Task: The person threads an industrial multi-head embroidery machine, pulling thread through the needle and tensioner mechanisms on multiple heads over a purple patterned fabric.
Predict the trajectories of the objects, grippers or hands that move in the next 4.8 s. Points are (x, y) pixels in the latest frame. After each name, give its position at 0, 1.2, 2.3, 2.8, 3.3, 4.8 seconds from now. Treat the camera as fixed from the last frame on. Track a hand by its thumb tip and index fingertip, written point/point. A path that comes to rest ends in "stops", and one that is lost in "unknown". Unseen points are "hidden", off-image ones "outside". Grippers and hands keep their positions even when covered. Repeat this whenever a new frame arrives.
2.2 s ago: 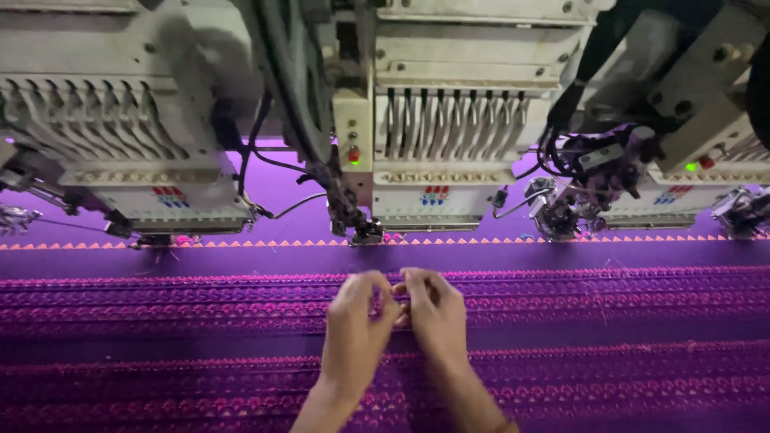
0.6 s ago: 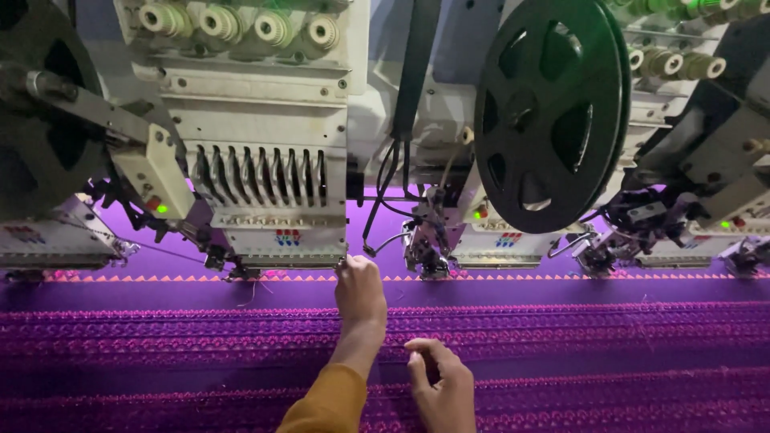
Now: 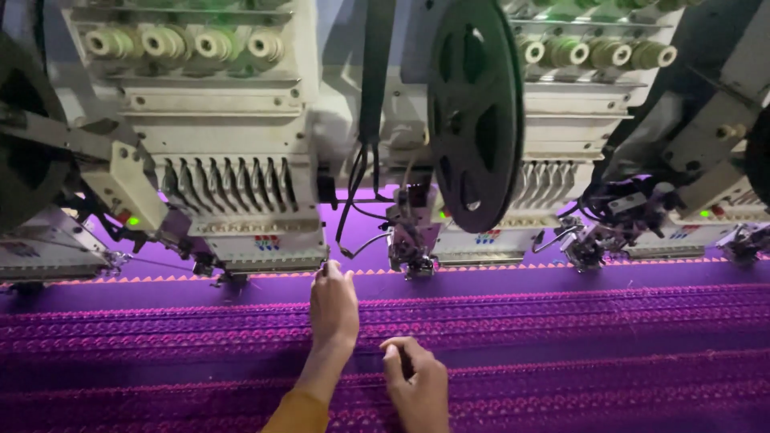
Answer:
left hand: (350, 276)/(342, 267) (377, 308)/(375, 323) (391, 372)/(348, 327) (361, 387)/(328, 334) (311, 330)/(315, 330) (323, 307)/(334, 311)
right hand: (392, 352)/(382, 348) (406, 361)/(393, 368) (426, 360)/(405, 362) (413, 363)/(396, 381) (393, 363)/(384, 389) (372, 367)/(365, 397)

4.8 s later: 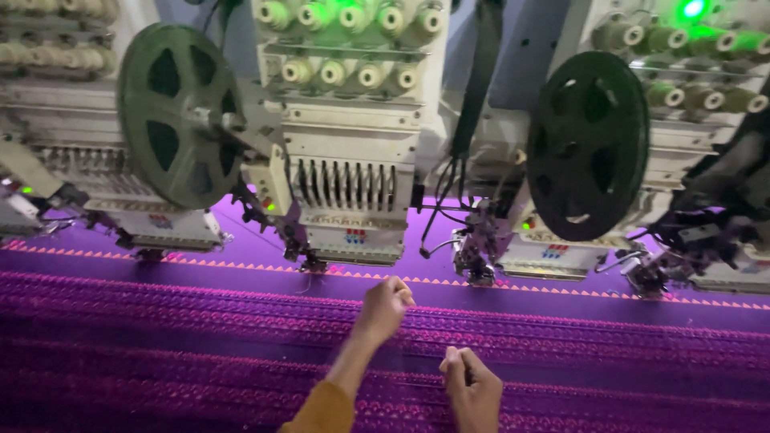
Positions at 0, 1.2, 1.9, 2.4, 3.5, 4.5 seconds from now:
thin pink embroidery thread: (308, 281) (389, 287) (389, 285) (393, 283) (384, 286) (378, 279)
left hand: (401, 297)/(410, 302) (391, 301)/(391, 299) (390, 298)/(393, 297) (394, 294)/(395, 293) (420, 320)/(426, 319) (380, 284)/(380, 277)
right hand: (452, 351)/(444, 376) (432, 293)/(445, 288) (437, 272)/(452, 272) (434, 273)/(459, 273) (425, 264)/(425, 268) (405, 324)/(398, 317)

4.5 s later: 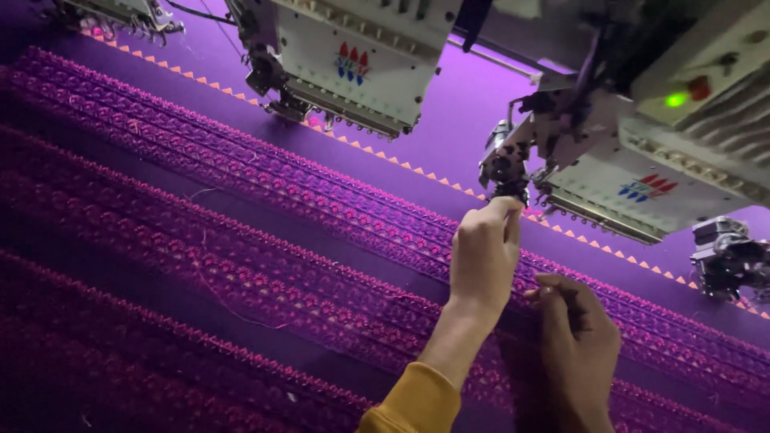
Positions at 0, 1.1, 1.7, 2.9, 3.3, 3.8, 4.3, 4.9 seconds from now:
thin pink embroidery thread: (521, 210) (540, 220) (577, 236) hidden hidden hidden hidden hidden
thin pink embroidery thread: hidden hidden hidden (472, 234) (471, 235) (474, 250) (474, 246) (475, 242)
left hand: (516, 218)/(518, 207) (553, 255)/(554, 259) (557, 276)/(556, 258) (473, 182)/(472, 173) (464, 186)/(469, 171) (468, 204)/(468, 202) (474, 184)/(474, 170) (474, 189)/(470, 187)
right hand: (552, 293)/(539, 277) (583, 235)/(556, 238) (600, 194)/(577, 198) (495, 288)/(476, 281) (502, 291)/(484, 283) (499, 296)/(485, 295) stops

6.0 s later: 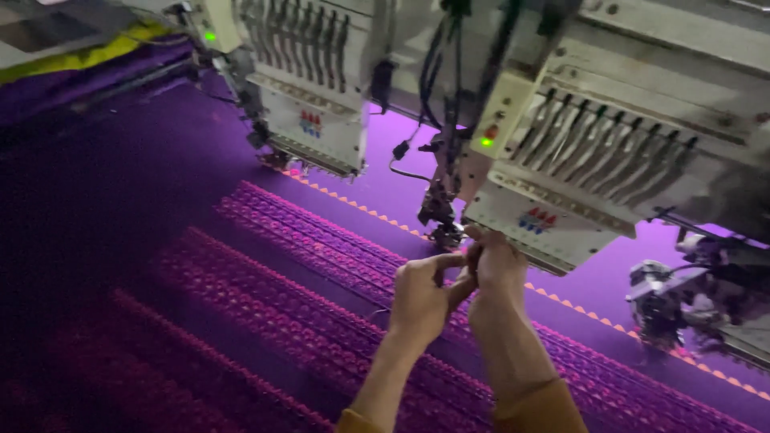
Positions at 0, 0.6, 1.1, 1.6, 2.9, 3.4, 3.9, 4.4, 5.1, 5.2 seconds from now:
thin pink embroidery thread: (464, 255) (442, 253) (450, 252) (454, 254) (483, 272) (484, 282) (493, 268) (471, 253) hidden hidden
left hand: (483, 280)/(477, 266) (438, 250)/(444, 259) (443, 248)/(450, 274) (447, 250)/(454, 266) (494, 289)/(484, 313) (478, 275)/(492, 281) (483, 298)/(495, 309) (461, 285)/(477, 300) (261, 187)/(275, 190) (259, 185)/(272, 189)
right hand: (487, 239)/(469, 231) (502, 281)/(497, 268) (500, 263)/(518, 272) (495, 259)/(508, 271) (484, 337)/(510, 335) (518, 288)/(502, 290) (507, 248)/(503, 240) (497, 233)/(500, 245) (306, 179)/(310, 193) (311, 178)/(320, 188)

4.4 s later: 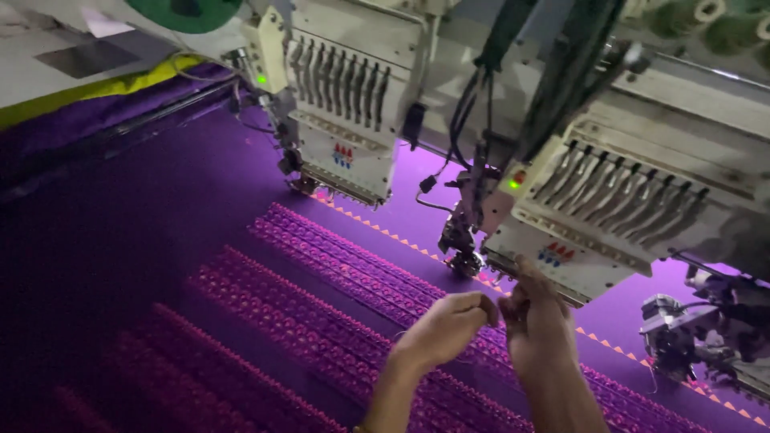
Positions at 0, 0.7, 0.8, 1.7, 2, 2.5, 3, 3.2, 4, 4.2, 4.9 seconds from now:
thin pink embroidery thread: hidden (299, 203) (295, 200) (284, 195) (280, 195) (299, 207) (288, 224) (273, 194) (291, 192) (289, 192) (276, 193)
left hand: (486, 313)/(501, 328) (293, 212)/(304, 214) (291, 210)/(301, 213) (276, 207)/(289, 211) (267, 201)/(278, 204) (278, 210)/(292, 199) (268, 198)/(286, 213) (237, 182)/(250, 188) (266, 194)/(279, 199) (261, 187)/(272, 194) (267, 192)/(267, 205)
right hand: (519, 265)/(522, 277) (335, 205)/(338, 218) (338, 203)/(346, 213) (323, 193)/(336, 208) (314, 204)/(327, 215) (284, 233)/(305, 226) (293, 233)/(291, 235) (300, 205)/(295, 205) (313, 179)/(315, 185) (308, 173)/(323, 177) (288, 214)/(288, 209)

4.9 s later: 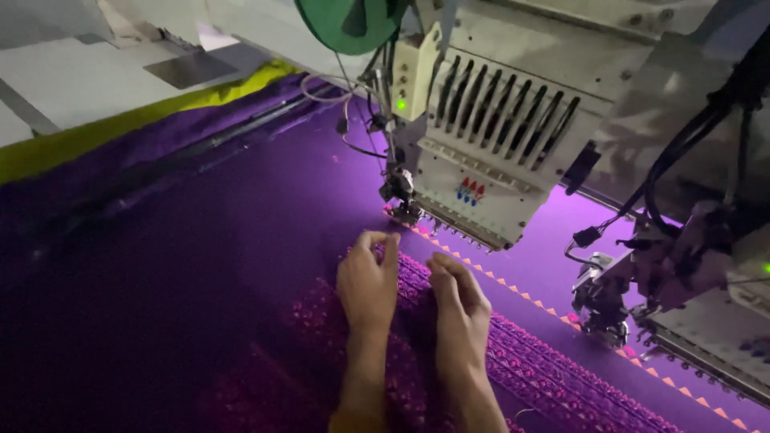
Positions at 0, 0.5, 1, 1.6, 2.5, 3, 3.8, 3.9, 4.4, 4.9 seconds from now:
thin pink embroidery thread: (402, 232) (416, 234) (415, 238) (415, 243) (415, 246) (416, 242) (378, 221) (387, 241) (411, 236) (423, 237)
left hand: (397, 233)/(387, 243) (412, 212)/(411, 203) (410, 214)/(420, 210) (414, 223)/(411, 225) (417, 218)/(416, 220) (412, 231)/(418, 228) (298, 227)/(310, 219) (324, 234)/(330, 232) (373, 247)/(380, 241) (399, 249)/(403, 249)
right hand: (433, 269)/(426, 259) (431, 282)/(415, 264) (429, 279)/(415, 265) (430, 283)/(415, 260) (427, 281)/(412, 264) (430, 281)/(415, 264) (404, 215)/(378, 217) (409, 212)/(396, 211) (432, 205)/(419, 208) (442, 233)/(429, 225)

